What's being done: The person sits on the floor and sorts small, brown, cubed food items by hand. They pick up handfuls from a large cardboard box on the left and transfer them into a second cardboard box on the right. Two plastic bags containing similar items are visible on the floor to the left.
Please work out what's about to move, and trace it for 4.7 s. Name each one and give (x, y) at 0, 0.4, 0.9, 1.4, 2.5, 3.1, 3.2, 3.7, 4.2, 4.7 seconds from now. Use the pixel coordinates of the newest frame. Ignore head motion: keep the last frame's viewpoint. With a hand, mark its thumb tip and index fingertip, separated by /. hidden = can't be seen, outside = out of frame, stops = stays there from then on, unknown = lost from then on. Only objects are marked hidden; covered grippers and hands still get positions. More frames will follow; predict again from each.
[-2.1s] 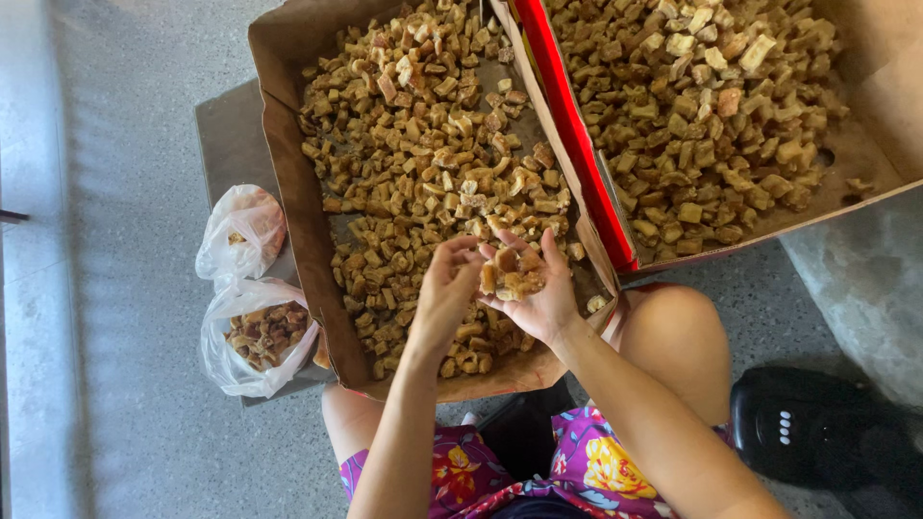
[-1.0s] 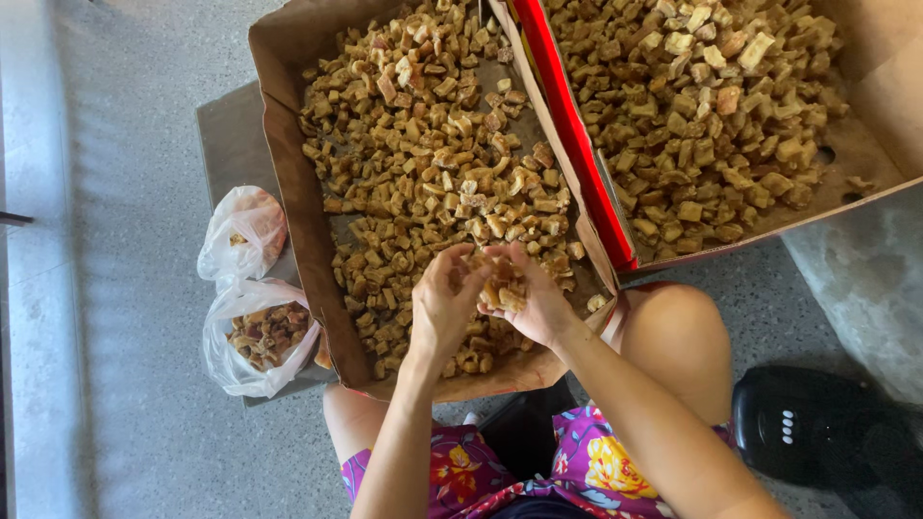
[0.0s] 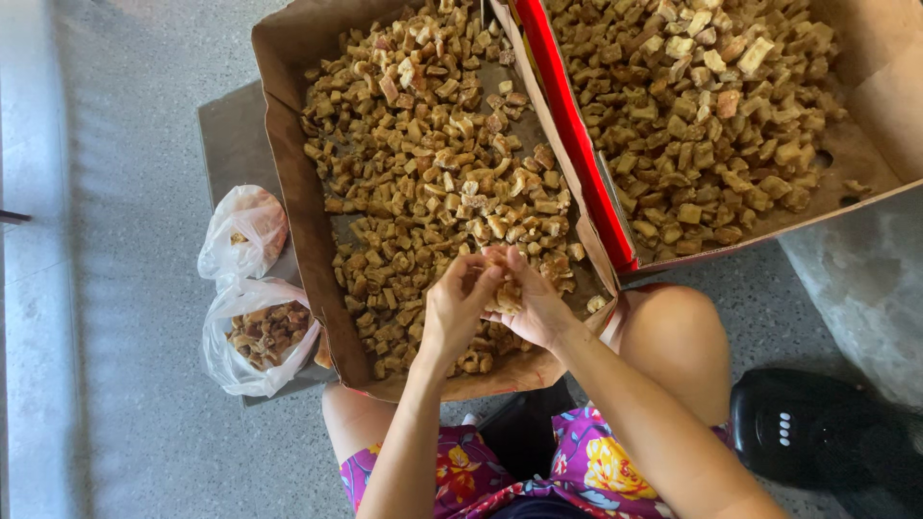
handful of brown food cubes: (506, 290) (511, 282) (518, 275) (510, 271) (517, 279) (517, 276) (517, 274) (512, 273) (500, 281) (529, 259)
left hand: (492, 271)/(488, 268) (517, 287)/(507, 257) (493, 256)/(505, 237) (484, 259)/(495, 211) (504, 270)/(489, 250) (512, 272)/(512, 229) (502, 269)/(509, 226) (480, 261)/(492, 235) (454, 252)/(468, 229) (372, 264)/(341, 230)
right hand: (519, 246)/(488, 268) (526, 241)/(498, 245) (537, 239)/(510, 241) (534, 238)/(503, 234) (525, 242)/(497, 228) (533, 241)/(500, 244) (535, 242)/(503, 242) (535, 240)/(504, 233) (521, 246)/(491, 245) (556, 223)/(527, 218)

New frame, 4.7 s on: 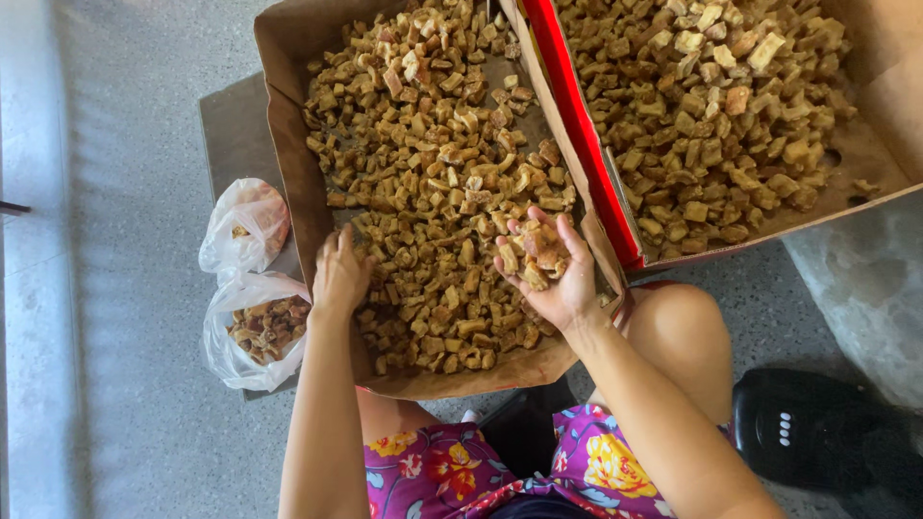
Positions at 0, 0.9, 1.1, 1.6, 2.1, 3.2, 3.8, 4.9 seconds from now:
handful of brown food cubes: (535, 254) (540, 255) (535, 257) (535, 255) (531, 258) (531, 261) (519, 266) (615, 195)
open white plastic bag of dark food pieces: (261, 332) (261, 332) (268, 327) (277, 318) (268, 317) (259, 324) stops
left hand: (375, 257)/(344, 222) (288, 312)/(290, 297) (262, 334)/(259, 327) (265, 290)/(241, 248) (255, 344)/(228, 314) (403, 264)/(397, 245) (463, 234)/(486, 238) (456, 258)/(436, 236)
right hand: (563, 218)/(533, 212) (558, 222)/(540, 220) (553, 223)/(535, 223) (550, 224)/(534, 224) (546, 226)/(530, 225) (551, 225)/(528, 227) (543, 227)/(510, 226) (666, 147)/(618, 159)

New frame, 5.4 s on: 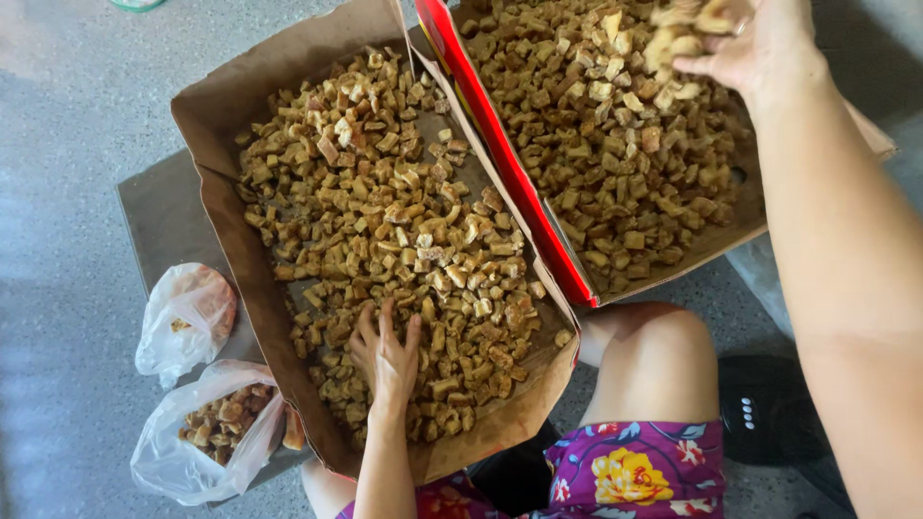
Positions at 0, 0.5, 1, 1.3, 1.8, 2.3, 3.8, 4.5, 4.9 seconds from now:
left hand: (417, 319)/(390, 300) (416, 321)/(399, 307) (494, 275)/(452, 234) (439, 331)/(402, 297) (458, 293)/(462, 274) (435, 281)/(427, 246) (419, 309)/(425, 305) (444, 332)/(410, 288) (425, 335)/(411, 315)
right hand: outside (504, 241)/(499, 244) (515, 262)/(515, 253) (508, 260)/(507, 254) (484, 254)/(443, 269) (493, 252)/(453, 268) (489, 254)/(459, 267) (499, 250)/(474, 260) (498, 249)/(474, 258)

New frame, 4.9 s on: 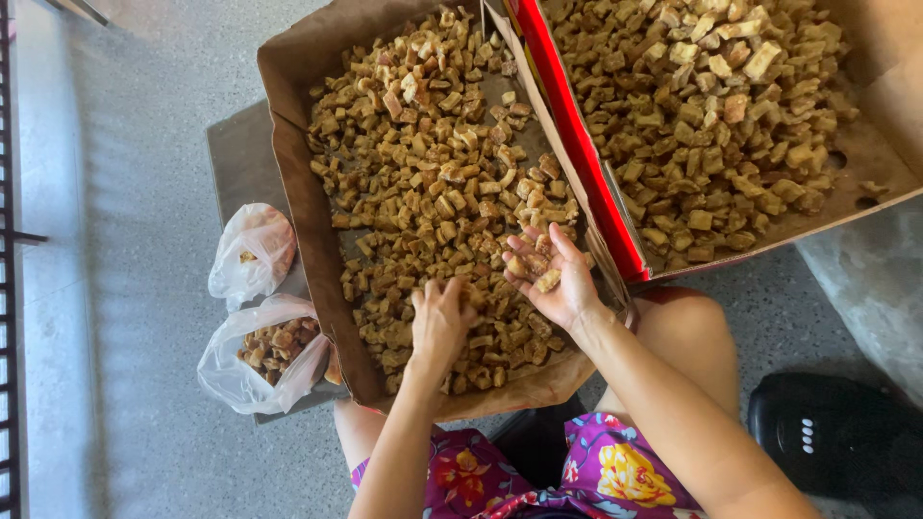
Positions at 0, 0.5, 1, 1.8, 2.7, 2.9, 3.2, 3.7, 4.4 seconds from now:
handful of brown food cubes: (534, 264) (527, 264) (536, 258) (537, 261) (544, 258) (545, 255) (549, 254) (553, 256) (554, 248)
left hand: (468, 300)/(458, 280) (494, 252)/(492, 240) (481, 315)/(480, 299) (499, 306)/(493, 285) (494, 307)/(490, 299) (489, 307)/(496, 306) (443, 320)/(447, 310) (251, 346)/(244, 341) (540, 299)/(529, 240)
right hand: (556, 224)/(529, 230) (555, 221)/(523, 228) (561, 221)/(534, 231) (564, 222)/(537, 231) (569, 220)/(543, 229) (570, 218)/(544, 228) (573, 217)/(546, 228) (577, 219)/(553, 229) (589, 215)/(553, 218)

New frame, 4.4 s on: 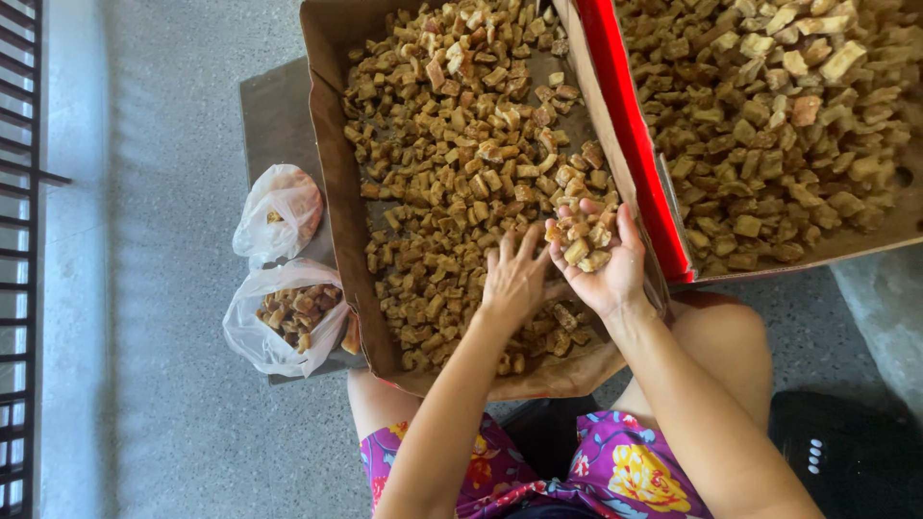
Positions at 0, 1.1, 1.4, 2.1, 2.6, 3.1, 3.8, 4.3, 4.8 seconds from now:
handful of brown food cubes: (584, 236) (549, 253) (553, 261) (551, 260) (542, 269) (551, 255) (556, 250) (762, 83) hidden
left hand: (563, 288)/(557, 227) (500, 235)/(502, 235) (557, 224)/(552, 229) (531, 237)/(532, 236) (527, 241)/(525, 253) (512, 248)/(523, 243) (466, 263)/(469, 244) (463, 295)/(476, 254) (465, 296)/(473, 249)
right hand: (625, 206)/(587, 206) (585, 219)/(549, 214) (581, 222)/(539, 227) (573, 213)/(534, 232) (550, 230)/(532, 254) (574, 224)/(547, 225) (574, 220)/(551, 218) (791, 36)/(769, 39) outside

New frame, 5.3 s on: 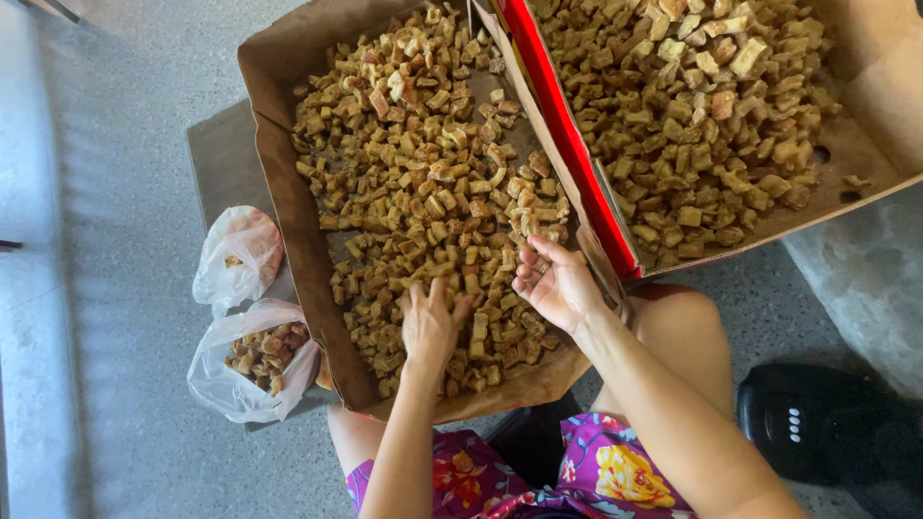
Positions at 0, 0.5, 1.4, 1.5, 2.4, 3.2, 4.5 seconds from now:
handful of brown food cubes: hidden (509, 275) (518, 280) (521, 285) (520, 281) (538, 270) (530, 265)
left hand: (471, 304)/(443, 286) (513, 277)/(512, 258) (511, 291)/(511, 263) (515, 282)/(512, 257) (477, 263)/(484, 264) (465, 324)/(472, 313) (456, 285)/(439, 255)
right hand: (534, 238)/(533, 242) (538, 238)/(501, 249) (529, 239)/(496, 258) (532, 243)/(500, 260) (529, 242)/(503, 244) (566, 229)/(536, 235) (564, 227)/(524, 227)

